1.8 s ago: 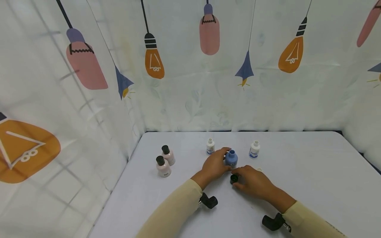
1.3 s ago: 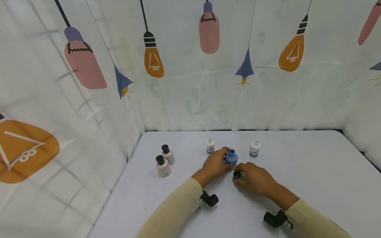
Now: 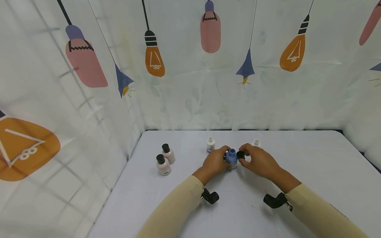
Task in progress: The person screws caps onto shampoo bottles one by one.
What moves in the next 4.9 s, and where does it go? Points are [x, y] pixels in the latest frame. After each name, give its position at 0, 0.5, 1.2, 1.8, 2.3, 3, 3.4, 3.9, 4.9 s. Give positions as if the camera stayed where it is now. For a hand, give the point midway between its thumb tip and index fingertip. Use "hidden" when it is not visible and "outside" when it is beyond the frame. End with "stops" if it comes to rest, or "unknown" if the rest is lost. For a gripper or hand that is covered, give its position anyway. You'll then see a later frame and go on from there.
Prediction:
black bottle cap: [240, 155] [240, 153] [236, 149] [232, 150] stops
right hand: [236, 158] [235, 155] [228, 150] [225, 153] [224, 150] [226, 153] stops

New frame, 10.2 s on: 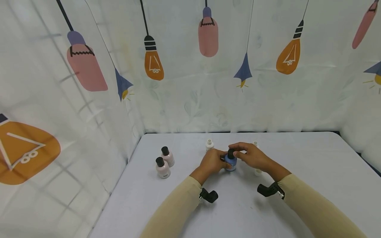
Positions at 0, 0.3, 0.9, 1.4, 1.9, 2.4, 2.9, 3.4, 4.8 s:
blue shampoo bottle: [231, 162] [231, 162] [231, 162] [231, 162] [231, 162] [231, 162] [231, 160] [231, 155] [230, 153]
black bottle cap: [231, 153] [231, 153] [231, 153] [231, 153] [231, 153] [231, 153] [231, 152] [231, 148] [231, 144]
left hand: [225, 161] [226, 162] [225, 161] [226, 161] [225, 161] [226, 161] [226, 160] [226, 155] [224, 150]
right hand: [226, 152] [226, 153] [225, 153] [225, 153] [226, 153] [225, 153] [228, 150] [234, 149] [233, 149]

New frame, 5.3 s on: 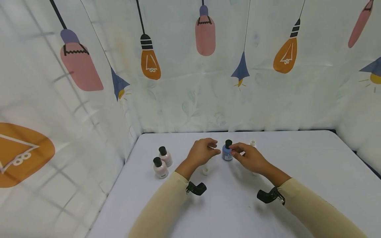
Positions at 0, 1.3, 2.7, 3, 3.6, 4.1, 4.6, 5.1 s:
white shampoo bottle: [208, 145] [208, 145] [205, 150] [206, 154] [207, 162] [208, 164] stops
white bottle cap: [205, 171] [205, 171] [209, 168] [212, 166] [218, 164] [217, 160] [214, 158] [215, 156]
left hand: [214, 148] [199, 149] [201, 152] [201, 156] [203, 164] stops
right hand: [225, 152] [204, 169] [203, 172] [206, 169] [212, 167] [211, 163] [208, 161] [207, 159]

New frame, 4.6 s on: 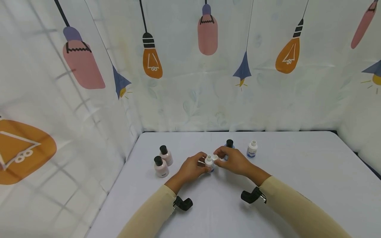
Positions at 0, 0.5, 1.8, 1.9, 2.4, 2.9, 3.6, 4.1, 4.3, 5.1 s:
right hand: [209, 160] [208, 158] [202, 158] stops

